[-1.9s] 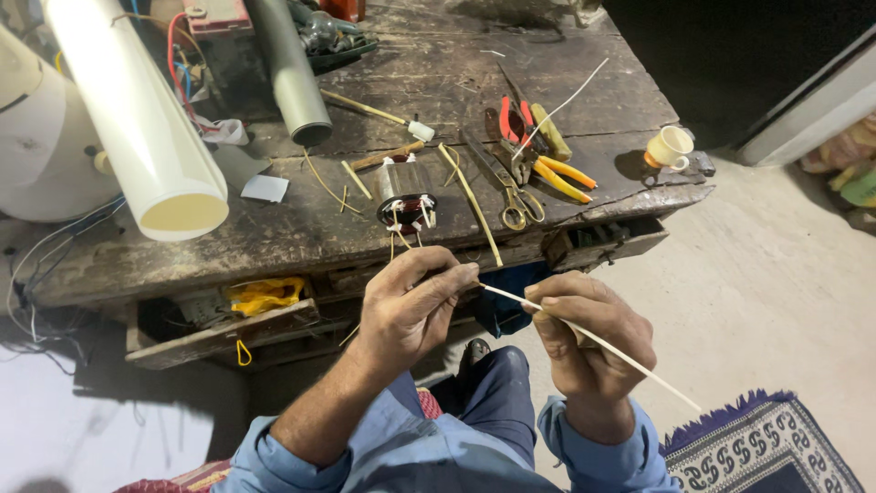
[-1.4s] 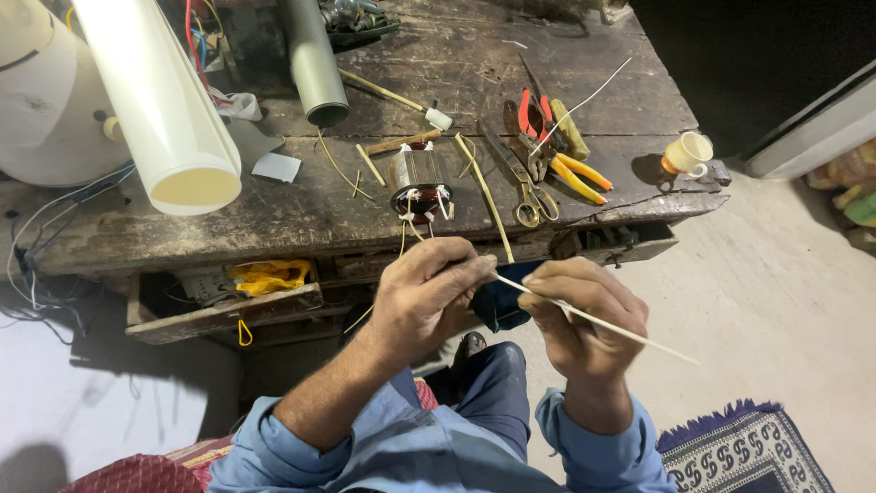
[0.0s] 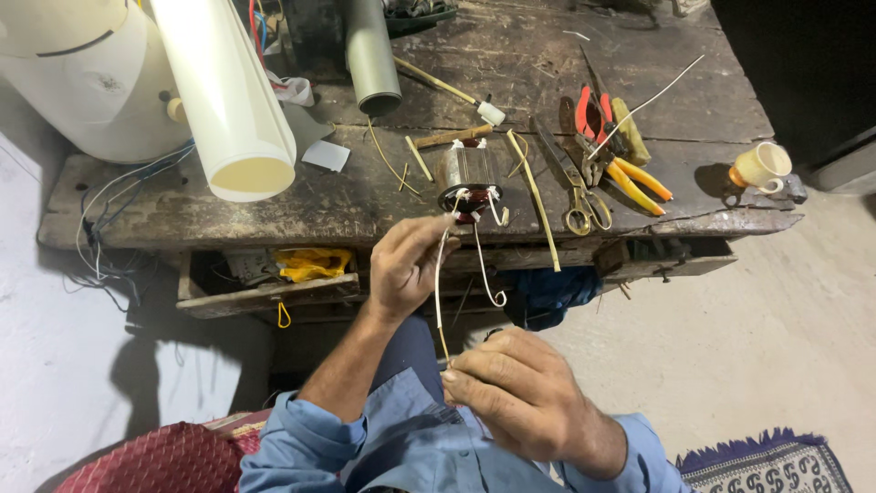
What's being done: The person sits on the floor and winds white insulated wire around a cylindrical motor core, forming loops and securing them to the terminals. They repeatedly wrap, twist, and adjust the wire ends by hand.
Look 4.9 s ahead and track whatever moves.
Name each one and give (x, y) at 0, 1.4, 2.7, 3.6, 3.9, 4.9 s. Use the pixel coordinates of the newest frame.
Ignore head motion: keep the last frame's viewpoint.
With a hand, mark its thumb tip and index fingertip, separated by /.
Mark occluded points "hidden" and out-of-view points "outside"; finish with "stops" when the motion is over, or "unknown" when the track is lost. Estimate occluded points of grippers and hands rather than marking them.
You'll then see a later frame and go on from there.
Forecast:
white insulating sleeve piece: (438, 281) (459, 260) (460, 244) (454, 243) (452, 244) (454, 235)
left hand: (450, 239)/(451, 222) (465, 283)/(468, 271) (463, 271)/(473, 272) (449, 272)/(459, 267) (446, 278)/(455, 267) (449, 266)/(451, 261)
right hand: (448, 394)/(447, 372) (553, 270)/(555, 267) (497, 244)/(501, 237) (464, 257)/(463, 246) (460, 316)/(457, 301) (462, 262)/(469, 263)

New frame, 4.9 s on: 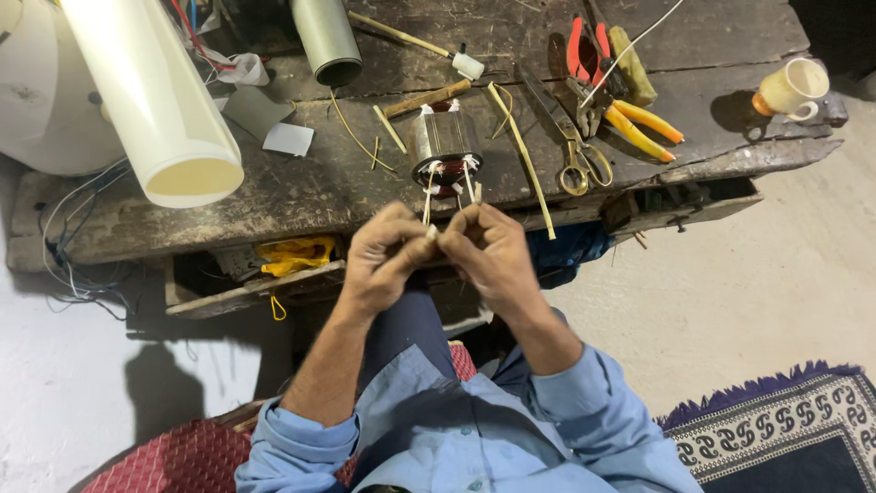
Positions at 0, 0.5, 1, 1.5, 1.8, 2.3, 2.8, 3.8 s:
brass-handled scissors: (571, 137) (571, 137) (569, 130) (596, 187) (627, 162) (628, 125) (576, 121) (584, 172)
long white insulating sleeve: (631, 45) (631, 45) (631, 45) (662, 47) (644, 69) (616, 70) (644, 49) (644, 49)
short white insulating sleeve piece: hidden hidden hidden hidden hidden hidden (569, 207) (505, 317)
left hand: (428, 244)/(431, 238) (359, 245)/(372, 242) (575, 161)/(567, 125) (571, 94)/(567, 92) (551, 130)/(544, 126) (536, 130)/(528, 130) (522, 255)/(521, 258) (409, 270)/(431, 276)
right hand: (443, 238)/(453, 237) (536, 233)/(547, 232) (578, 173)/(582, 159) (579, 233)/(594, 238) (644, 214)/(604, 222) (628, 164)/(627, 193) (594, 154)/(602, 126) (504, 312)/(489, 303)

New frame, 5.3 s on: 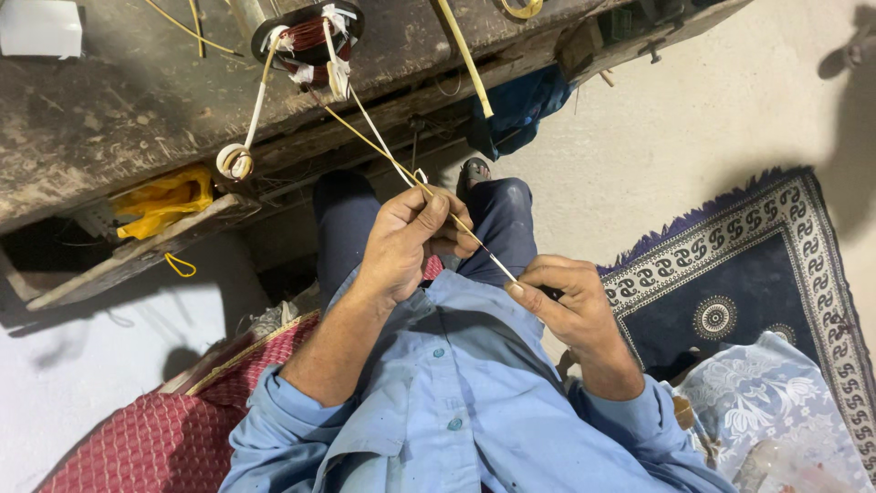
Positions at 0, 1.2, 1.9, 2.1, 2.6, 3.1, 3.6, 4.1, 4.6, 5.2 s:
short white insulating sleeve piece: (509, 275) (511, 278) (489, 251) (504, 275) (478, 248) (487, 275) (460, 254) (425, 230) (387, 191) (377, 162)
left hand: (436, 196)/(457, 210) (437, 196)/(456, 210) (435, 191)/(453, 203) (429, 193)/(447, 200) (425, 196)/(441, 201) (424, 199)/(439, 204) (416, 192)/(432, 188) (417, 210)/(422, 206) (364, 136)/(372, 149) (329, 132)/(331, 126)
right hand: (511, 291)/(513, 293) (515, 296)/(519, 301) (494, 262)/(499, 254) (490, 260)/(484, 266) (473, 256)/(480, 252) (474, 253)/(467, 260) (431, 223)/(443, 223) (368, 163)/(383, 161) (400, 248)/(395, 228) (401, 269)/(394, 256)

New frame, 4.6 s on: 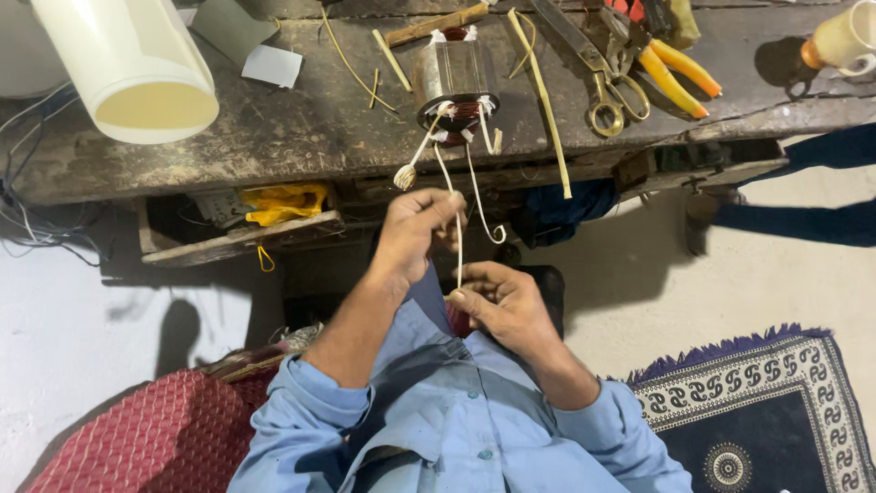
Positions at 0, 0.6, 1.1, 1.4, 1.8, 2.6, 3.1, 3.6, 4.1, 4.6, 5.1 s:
short white insulating sleeve piece: (458, 246) (457, 221) (460, 213) (440, 179) (442, 182) (436, 197) (430, 190) (436, 151) stops
left hand: (455, 199)/(458, 210) (434, 189)/(435, 185) (464, 231)/(470, 210) (428, 197)/(441, 202) (437, 207)/(455, 202) (426, 217)/(439, 211) (435, 229)/(433, 214) (471, 202)/(487, 174) (482, 187)/(492, 166) (475, 194)/(472, 171) (421, 171)/(400, 149)
right hand: (459, 295)/(456, 279) (454, 315)/(447, 303) (514, 274)/(510, 264) (485, 172)/(494, 182) (472, 172)/(477, 169) (450, 207)/(467, 187) (496, 205)/(518, 181) (504, 198)/(520, 174) (512, 163)/(523, 156) (494, 174)/(520, 138) (547, 129)/(551, 105)

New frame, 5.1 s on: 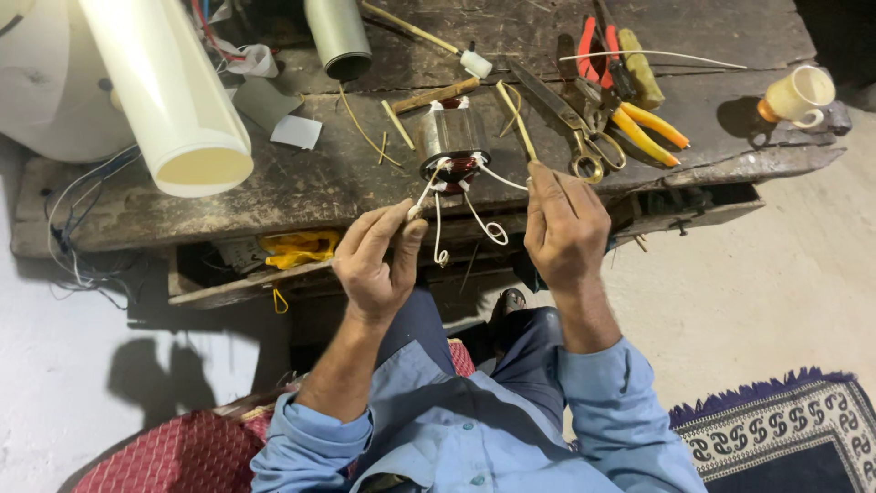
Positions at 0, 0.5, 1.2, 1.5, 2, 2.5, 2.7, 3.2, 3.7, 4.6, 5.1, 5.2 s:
cylindrical motor core with copper windings: (454, 144) (454, 144) (454, 144) (453, 138) (456, 167) (460, 171) (462, 169) (471, 224) (488, 272) (483, 284) (415, 228) (409, 230)
white insulating sleeve piece: (420, 200) (422, 196) (422, 196) (423, 197) (539, 199) (548, 157) (553, 158) (399, 119) (432, 168) (369, 306) hidden hidden
short white insulating sleeve piece: (438, 236) (438, 236) (438, 236) (439, 236) (483, 210) (531, 181) (530, 181) (520, 125) (563, 198) (401, 204) (339, 155) (339, 156)
long yellow sleeve tube: (526, 137) (526, 137) (551, 122) stops
short yellow sleeve tube: (398, 125) (398, 125) (398, 125) (393, 103) (411, 117) stops
left hand: (424, 220)/(405, 201) (406, 239)/(384, 186) (417, 195)/(384, 140) (457, 189)/(426, 95) (454, 209)/(424, 164) (476, 220)/(413, 121) (477, 210)/(431, 132) (434, 264)/(463, 181) (428, 301)/(493, 236) (473, 337)/(482, 245) (341, 233)/(459, 223) (341, 234)/(457, 225)
right hand: (532, 182)/(535, 162) (537, 227)/(583, 181) (591, 159)/(622, 121) (496, 246)/(510, 227) (470, 251)/(498, 212) (462, 270)/(474, 240) (463, 310)/(469, 285) (486, 300)/(508, 218) (488, 335)/(497, 230) (483, 342)/(513, 247) (562, 350)/(523, 260) (525, 357)/(493, 284)

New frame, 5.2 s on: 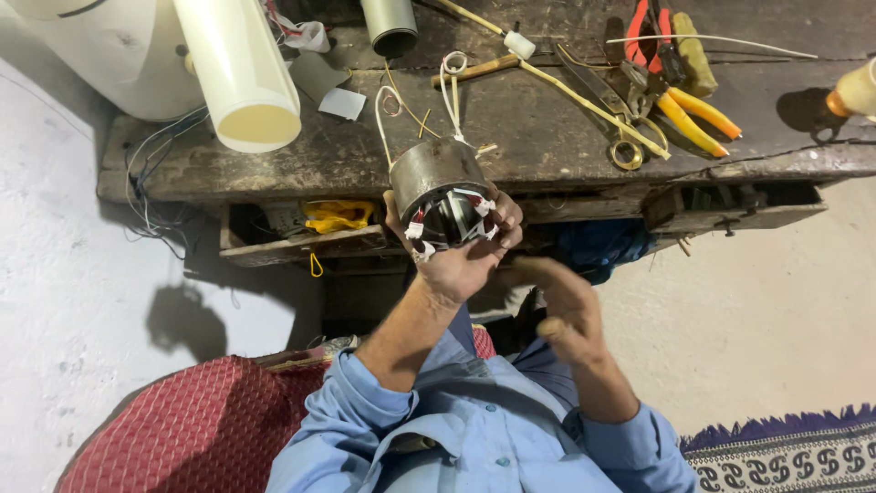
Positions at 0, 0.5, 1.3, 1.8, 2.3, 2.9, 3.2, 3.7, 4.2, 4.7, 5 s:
cylindrical motor core with copper windings: (441, 196) (472, 190) (533, 230) (540, 255) (549, 266) (594, 246) (600, 248) (605, 253) (598, 252) (568, 263) (571, 263)
white insulating sleeve piece: hidden hidden (441, 180) (427, 232) (473, 308) (579, 284) (584, 280) (559, 268) (571, 278) (552, 301) (573, 297)
short white insulating sleeve piece: (381, 116) (404, 98) (441, 145) (461, 171) (461, 169) (498, 222) (505, 215) (516, 221) (535, 234) (486, 266) (498, 273)
left hand: (378, 199)/(488, 196) (399, 184)/(499, 176) (500, 222)/(537, 210) (540, 289)/(537, 211) (552, 331)/(549, 225) (574, 340)/(543, 296) (617, 303)/(609, 266) (568, 315)/(558, 267) (546, 238)/(548, 215) (613, 144)/(607, 127) (597, 194)/(603, 158)
right hand: (545, 331)/(521, 262) (521, 319)/(530, 282) (568, 254)/(568, 233) (583, 305)/(569, 235) (544, 328)/(573, 229) (545, 260)/(636, 232) (554, 272)/(649, 241) (574, 265)/(665, 241) (547, 266)/(639, 239) (524, 282)/(602, 237) (530, 292)/(602, 236)

